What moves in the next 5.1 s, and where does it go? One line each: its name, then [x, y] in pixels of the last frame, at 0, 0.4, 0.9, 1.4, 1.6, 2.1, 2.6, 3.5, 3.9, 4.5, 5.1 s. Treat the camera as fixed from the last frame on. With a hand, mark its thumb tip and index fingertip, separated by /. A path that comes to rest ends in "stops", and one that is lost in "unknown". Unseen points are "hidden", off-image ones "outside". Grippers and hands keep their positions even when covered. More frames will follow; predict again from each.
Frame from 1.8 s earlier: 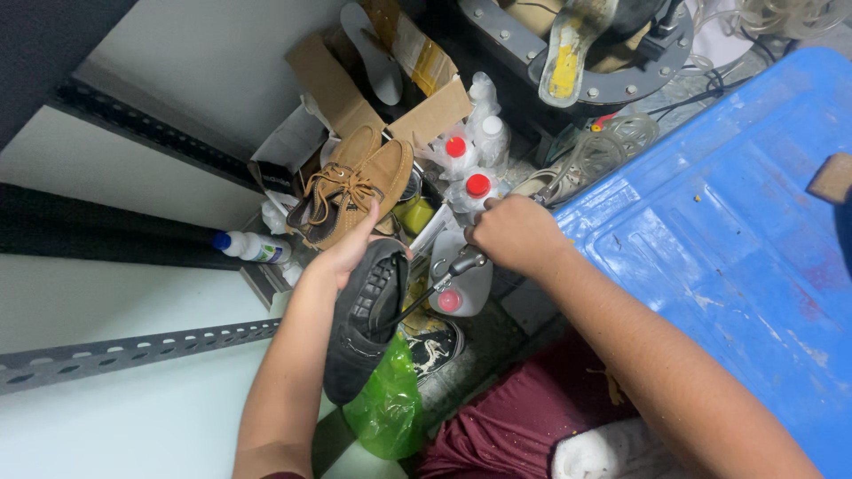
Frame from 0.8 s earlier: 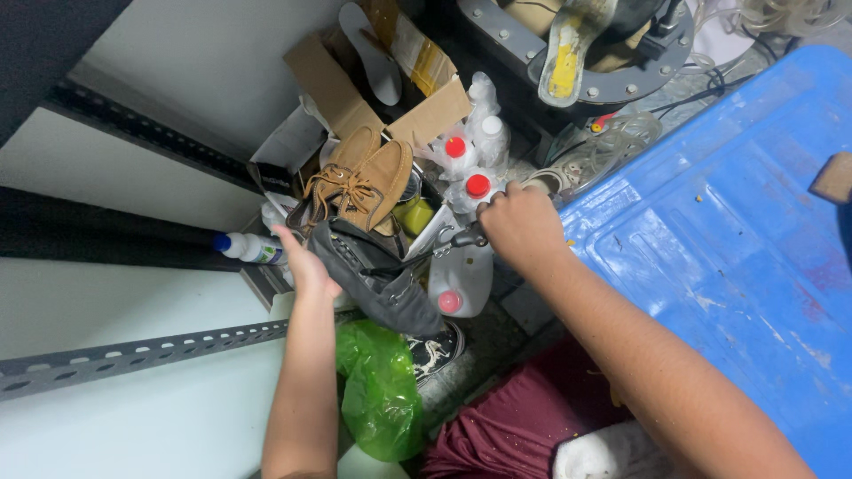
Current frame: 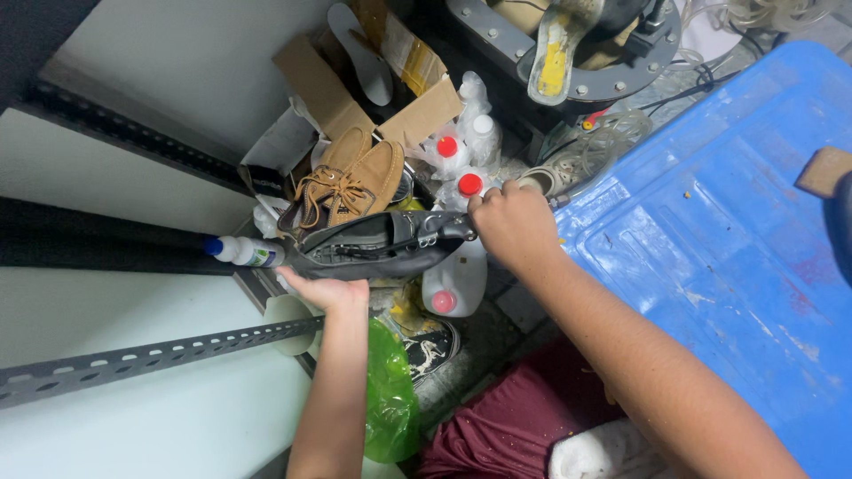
black loafer with metal buckle: [382, 246] [389, 240] [373, 253] [339, 290] [329, 293] [357, 286] [439, 250] outside outside [803, 419] [808, 422]
metal air blow gun with hose: [450, 232] [450, 232] [453, 233] [464, 213] [466, 234] [443, 236] [510, 244] stops
small thin metal tool: hidden hidden hidden hidden hidden hidden outside outside outside [818, 313] [819, 308]
left hand: [277, 271]/[296, 231] [290, 265]/[316, 236] [261, 269]/[298, 240] [218, 294]/[270, 262] [193, 300]/[256, 266] [228, 290]/[273, 263] [318, 227]/[371, 209] [817, 255]/[828, 260] [805, 296]/[782, 259] [778, 288]/[781, 262] [796, 293]/[783, 267]
right hand: [487, 217]/[490, 211] [488, 217]/[490, 211] [485, 212]/[471, 193] [504, 204]/[490, 179] [478, 225]/[467, 214] [443, 257]/[441, 229] [475, 411]/[469, 397] outside outside [839, 355]/[834, 327] [830, 344]/[834, 312]

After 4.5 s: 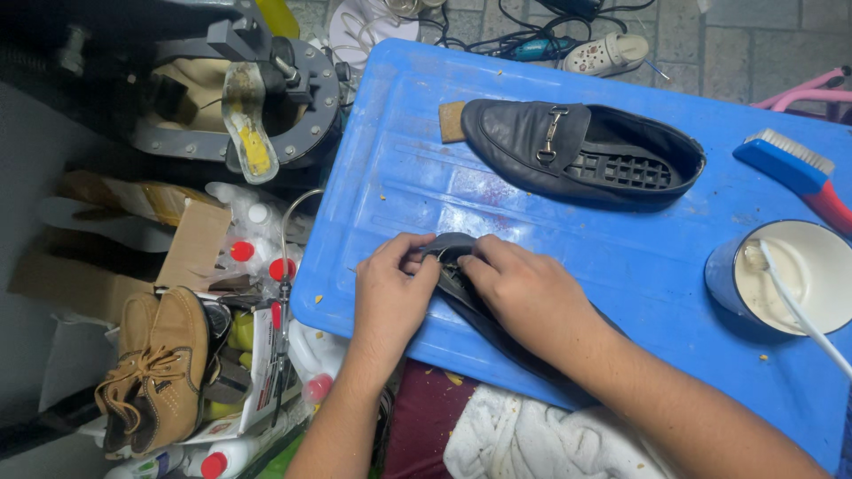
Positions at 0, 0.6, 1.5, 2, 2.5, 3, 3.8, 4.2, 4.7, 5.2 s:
black loafer with metal buckle: [506, 333] [505, 335] [560, 286] [557, 287] [559, 290] [517, 310] [531, 331] [523, 339] [522, 346] [521, 346]
small thin metal tool: [453, 263] [452, 259] [445, 253] [444, 252] [447, 255] [479, 273] [534, 268] [546, 252] [558, 241] [541, 241]
left hand: [432, 258]/[429, 235] [437, 257]/[431, 238] [433, 260]/[428, 240] [435, 262]/[430, 240] [437, 261]/[430, 240] [436, 261]/[431, 239] [469, 260]/[461, 243] [467, 266]/[465, 253] [513, 283]/[508, 271] [481, 338]/[478, 330]
right hand: [481, 281]/[470, 263] [475, 277]/[463, 254] [471, 273]/[458, 253] [467, 275]/[453, 260] [477, 270]/[454, 255] [523, 281]/[492, 264] [547, 266]/[539, 270] [558, 256]/[551, 250] [564, 247]/[579, 241] [542, 254]/[559, 254]

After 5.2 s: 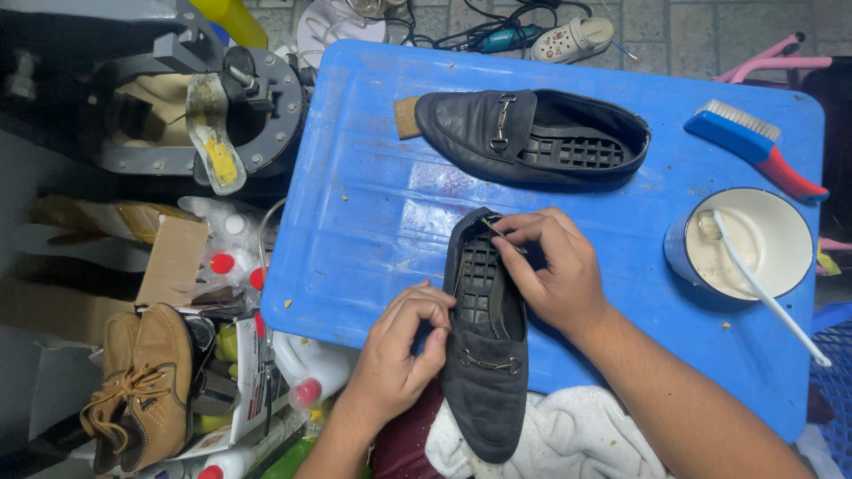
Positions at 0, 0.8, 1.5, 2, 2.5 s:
small thin metal tool: [497, 230] [536, 223] [504, 227] [498, 234] [522, 224]
left hand: [442, 330]/[438, 322] [476, 272]/[476, 256] [476, 266]/[478, 246] [385, 259]/[397, 264] [390, 249]/[384, 227]
right hand: [499, 243]/[514, 242] [523, 232]/[518, 213] [514, 244]/[510, 235] [507, 240]/[498, 231] [535, 221]/[520, 195]

